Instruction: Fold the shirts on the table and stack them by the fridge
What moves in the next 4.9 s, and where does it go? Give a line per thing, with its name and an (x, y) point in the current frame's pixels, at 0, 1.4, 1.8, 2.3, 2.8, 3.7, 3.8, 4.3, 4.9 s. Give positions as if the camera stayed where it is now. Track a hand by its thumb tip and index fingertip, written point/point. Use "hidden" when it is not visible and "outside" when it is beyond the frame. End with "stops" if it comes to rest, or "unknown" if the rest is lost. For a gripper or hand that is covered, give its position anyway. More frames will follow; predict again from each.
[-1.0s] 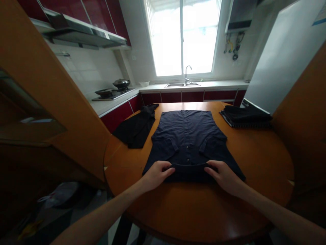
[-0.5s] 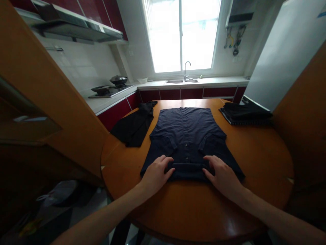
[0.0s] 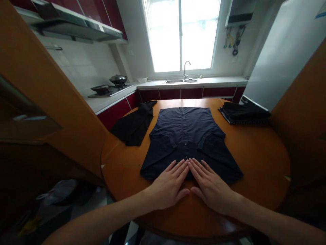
left hand: (188, 193)/(193, 167) (172, 199)/(188, 176) (176, 187)/(186, 178) (178, 167)/(177, 169) (176, 164)/(174, 155) (182, 177)/(190, 173) (183, 178)/(190, 174) (185, 185)/(193, 172) (174, 172)/(187, 165)
right hand: (195, 186)/(187, 165) (209, 196)/(193, 179) (206, 187)/(195, 180) (201, 165)/(198, 167) (203, 164)/(200, 156) (200, 176)/(190, 171) (199, 176)/(190, 171) (199, 177)/(188, 168) (206, 174)/(192, 165)

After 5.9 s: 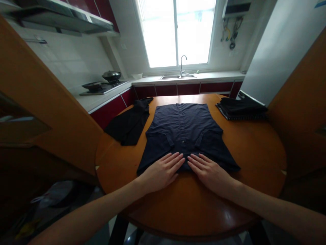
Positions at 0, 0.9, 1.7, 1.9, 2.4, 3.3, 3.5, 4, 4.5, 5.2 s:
left hand: (177, 174)/(186, 162) (181, 186)/(190, 168) (177, 188)/(184, 165) unknown
right hand: (198, 172)/(186, 164) (199, 180)/(195, 160) (200, 180)/(198, 158) (207, 183)/(206, 159) (214, 178)/(213, 157) (193, 173)/(191, 154) (203, 174)/(202, 153) (189, 175)/(184, 154) (190, 179)/(185, 156) (222, 180)/(211, 163)

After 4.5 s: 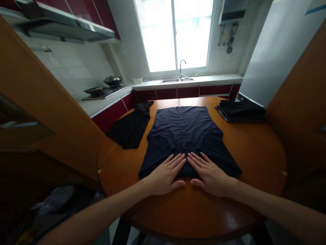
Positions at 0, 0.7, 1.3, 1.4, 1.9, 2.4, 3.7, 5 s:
navy button-up shirt: (185, 139) (185, 139) (185, 140) (186, 140) (185, 139) (185, 136) (182, 125) (182, 123)
left hand: (184, 185)/(188, 160) (149, 184)/(160, 171) (139, 180)/(151, 178) (140, 181)/(151, 178) (142, 173)/(147, 173) (143, 164)/(145, 164) (161, 125)/(162, 123) (173, 143)/(177, 133)
right hand: (192, 181)/(186, 159) (223, 182)/(212, 165) (235, 179)/(222, 175) (237, 179)/(225, 175) (241, 177)/(226, 174) (237, 166)/(230, 165) (203, 121)/(203, 120) (190, 141)/(187, 131)

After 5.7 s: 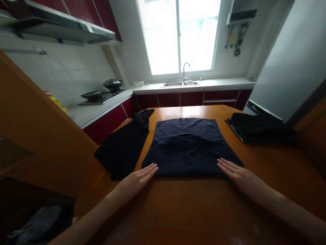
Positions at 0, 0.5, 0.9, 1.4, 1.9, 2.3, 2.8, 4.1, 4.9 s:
navy button-up shirt: (189, 147) (190, 164) stops
left hand: (143, 177)/(160, 171) (170, 165)/(174, 155) (181, 155)/(184, 149) (178, 146)/(179, 150) (181, 152)/(181, 151) (181, 148)/(180, 153) (179, 156)/(182, 149) (175, 162)/(181, 155) (180, 152)/(181, 152)
right hand: (236, 174)/(216, 166) (211, 162)/(203, 154) (200, 152)/(195, 148) (200, 146)/(199, 150) (200, 145)/(199, 149) (200, 145)/(200, 148) (200, 146)/(198, 146) (208, 164)/(197, 148) (203, 149)/(200, 150)

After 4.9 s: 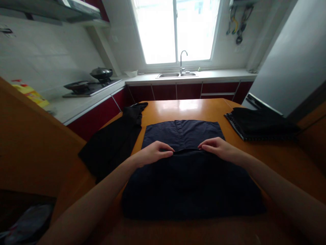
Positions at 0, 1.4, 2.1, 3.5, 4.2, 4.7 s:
left hand: (174, 153)/(176, 153) (173, 176)/(176, 171) (171, 171)/(177, 165) (183, 171)/(185, 153) (177, 181)/(179, 161) (161, 203)/(165, 179)
right hand: (201, 150)/(198, 150) (203, 173)/(202, 170) (208, 172)/(201, 168) (204, 160)/(204, 146) (193, 168)/(189, 152) (209, 180)/(209, 160)

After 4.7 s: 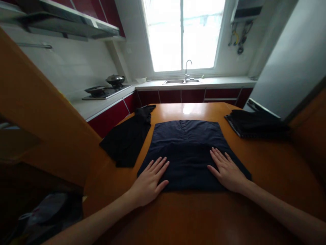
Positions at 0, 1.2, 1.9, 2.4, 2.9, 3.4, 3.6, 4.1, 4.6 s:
left hand: (168, 181)/(171, 163) (181, 145)/(175, 147) (192, 157)/(189, 143) (186, 156)/(185, 144) (185, 155)/(181, 142) (182, 154)/(178, 139) (189, 163)/(189, 147) (172, 158)/(169, 145) (159, 177)/(164, 158)
right hand: (208, 167)/(209, 152) (198, 143)/(198, 143) (192, 150)/(189, 141) (192, 148)/(193, 137) (188, 153)/(193, 141) (194, 149)/(199, 138) (189, 154)/(188, 142) (203, 154)/(207, 143) (227, 164)/(222, 150)

